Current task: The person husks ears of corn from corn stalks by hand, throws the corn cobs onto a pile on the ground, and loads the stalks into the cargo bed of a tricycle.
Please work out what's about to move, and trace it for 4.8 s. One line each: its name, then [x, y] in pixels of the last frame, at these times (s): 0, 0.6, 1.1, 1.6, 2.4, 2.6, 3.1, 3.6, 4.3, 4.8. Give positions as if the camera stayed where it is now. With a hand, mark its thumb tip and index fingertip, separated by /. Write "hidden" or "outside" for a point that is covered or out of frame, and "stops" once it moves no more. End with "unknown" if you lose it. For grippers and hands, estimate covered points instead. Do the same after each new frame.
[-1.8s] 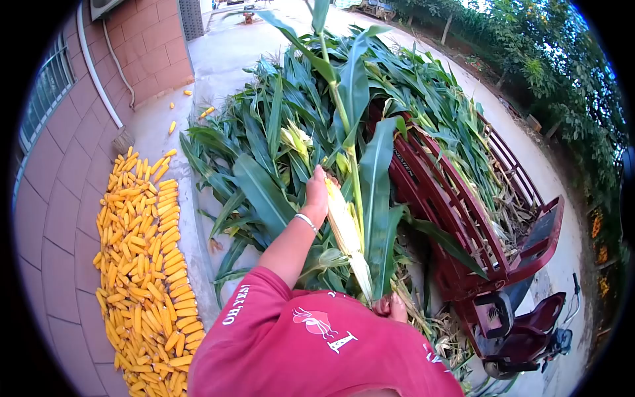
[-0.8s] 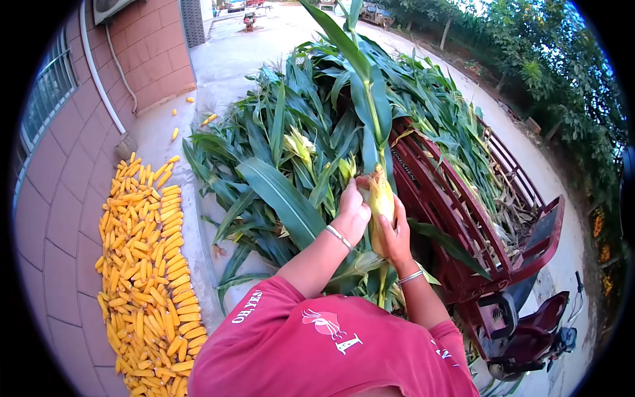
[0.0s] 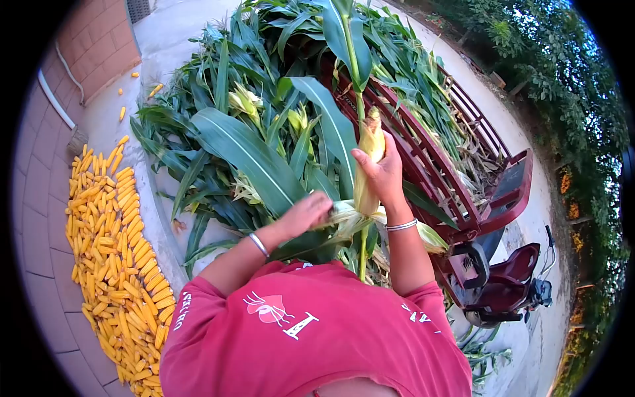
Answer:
yellow ear of corn: [370, 159] [364, 171] [380, 165] [365, 170] [352, 174] [346, 175] [347, 195] [351, 195] [330, 199] [323, 210]
leafy corn stalk with pale husks: [361, 124] [361, 121] [373, 130] [372, 126] [360, 119] [362, 122] [357, 169] [344, 138] [335, 140] [323, 156]
left hand: [331, 201]/[330, 208] [361, 167]/[353, 157] [353, 229]/[350, 228] [348, 248]/[342, 245] [337, 170]/[332, 145] [363, 165]/[357, 146] [355, 175]/[350, 172] [367, 183]/[356, 164] [328, 159]/[330, 169] [331, 166]/[336, 180]
right hand: [354, 152]/[372, 131] [367, 157]/[365, 133] [372, 145]/[376, 132] [359, 140]/[352, 132] [375, 132]/[367, 133] [393, 145]/[388, 156] [368, 247]/[365, 251] [336, 244]/[335, 215] [326, 238]/[342, 225] [320, 243]/[337, 234]

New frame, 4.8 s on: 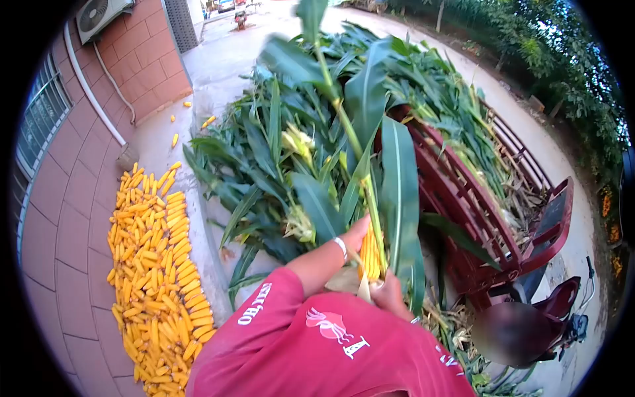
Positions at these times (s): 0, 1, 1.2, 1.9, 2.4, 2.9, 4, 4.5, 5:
yellow ear of corn: [369, 253] [352, 185] [379, 179] [414, 213] [408, 222] [391, 231] [346, 264] [119, 164] hidden
leafy corn stalk with pale husks: [371, 203] [321, 180] [323, 220] stops
left hand: [378, 212]/[383, 225] [366, 168]/[357, 166] [392, 184]/[379, 169] [364, 186]/[365, 187] [392, 264]/[407, 236] [396, 271]/[405, 263] [354, 257]/[356, 261] [171, 224]/[176, 221] [347, 202]/[349, 205]
right hand: [364, 284]/[381, 276] [348, 223]/[365, 194] [350, 213]/[363, 194] [395, 231]/[392, 218] [391, 252]/[399, 227] [385, 251]/[406, 235] [389, 284]/[390, 272] [437, 249]/[441, 240] [483, 203]/[496, 190]

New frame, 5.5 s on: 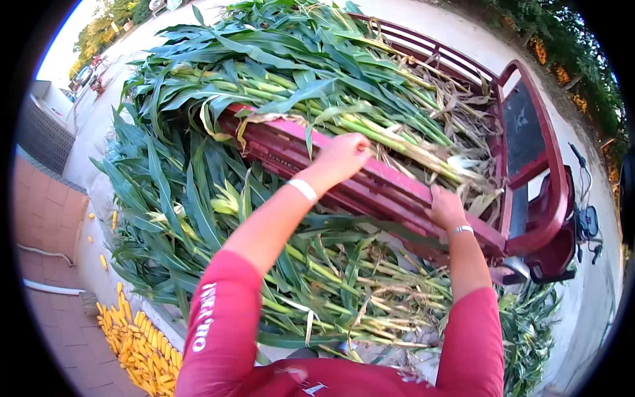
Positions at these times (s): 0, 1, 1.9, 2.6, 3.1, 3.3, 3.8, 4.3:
leafy corn stalk with a dark-tasseled ear: [248, 89] [223, 58] [123, 279] [170, 341] [223, 315] [240, 325] outside outside
left hand: [370, 154]/[366, 145] [397, 78]/[388, 63] outside outside [230, 285]/[242, 285] [260, 340]/[265, 335] outside outside
right hand: [428, 207]/[435, 192] [427, 209]/[435, 190] outside outside outside outside unknown

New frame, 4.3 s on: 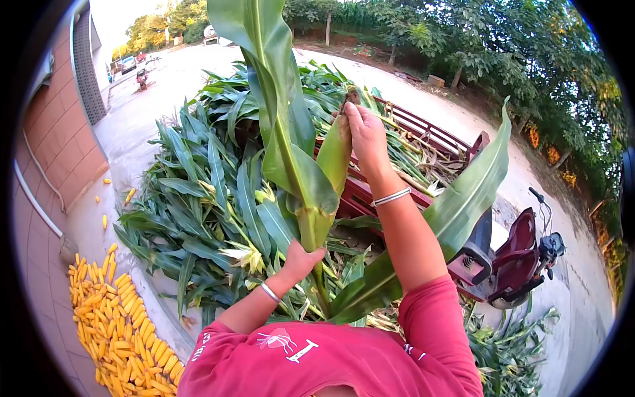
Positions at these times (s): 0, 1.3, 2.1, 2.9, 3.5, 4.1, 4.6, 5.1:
leafy corn stalk with a dark-tasseled ear: [319, 203] [327, 225] [349, 215] [359, 234] [330, 212] [343, 218] [357, 227] [347, 221]
left hand: [324, 249]/[321, 243] [314, 251]/[315, 243] [339, 259]/[347, 244] [386, 162]/[397, 165] [343, 92]/[348, 114] [390, 104]/[388, 126] [422, 119]/[414, 135] [402, 142]/[411, 141]
right hand: [349, 105]/[340, 110] [382, 215]/[393, 217] [387, 164]/[382, 151] [380, 204]/[371, 208] [340, 303]/[344, 304] [377, 206]/[404, 176] [403, 184]/[387, 191] [410, 196]/[388, 204]

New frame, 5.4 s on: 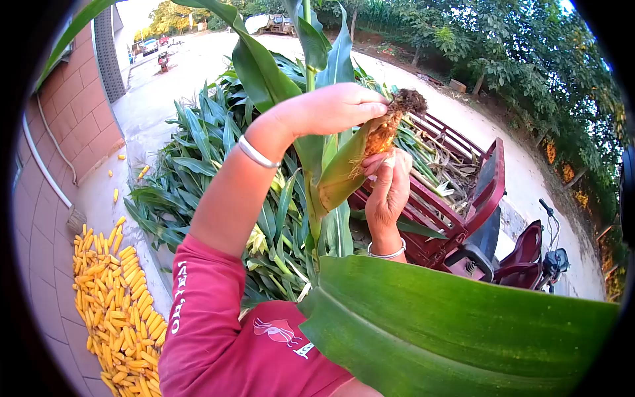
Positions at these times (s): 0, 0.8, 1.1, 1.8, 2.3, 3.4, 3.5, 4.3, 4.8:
leafy corn stalk with a dark-tasseled ear: [339, 179] [322, 187] [338, 184] [404, 175] [376, 207] [359, 185] [363, 187] [399, 189] [372, 184]
left hand: [386, 109]/[385, 111] [373, 109]/[372, 112] [363, 100]/[371, 97] [403, 96]/[410, 102] [338, 230]/[345, 236] [412, 130]/[404, 121] [410, 141]/[404, 133] [351, 227]/[351, 226] [343, 220]/[340, 216]
right hand: [390, 160]/[372, 171] [379, 164]/[364, 177] [397, 160]/[380, 172] [430, 112]/[441, 114] [439, 125]/[438, 130] [432, 127]/[412, 124] [442, 128]/[422, 125] [447, 137]/[445, 135] [422, 156]/[414, 135]

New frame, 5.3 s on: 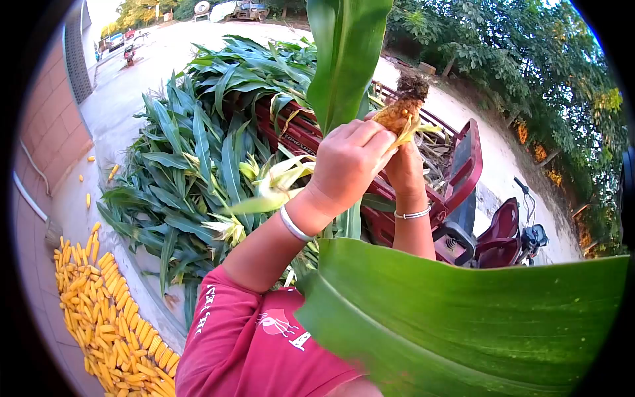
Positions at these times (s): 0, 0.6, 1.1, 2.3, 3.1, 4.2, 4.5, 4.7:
leafy corn stalk with a dark-tasseled ear: [365, 159] [341, 176] [344, 160] [333, 164] [310, 152] [281, 166] stops
left hand: [390, 150]/[387, 141] [377, 152]/[354, 146] [346, 128]/[339, 115] [310, 216]/[311, 209] [305, 263]/[309, 260] [289, 110]/[272, 104] [272, 108]/[267, 101] [284, 115]/[277, 105]
right hand: [405, 137]/[386, 111] [386, 130]/[385, 108] [351, 113]/[360, 95] [343, 119]/[360, 102] [342, 101]/[328, 98] [327, 133]/[306, 136] [305, 225]/[308, 225] [309, 233]/[309, 214]

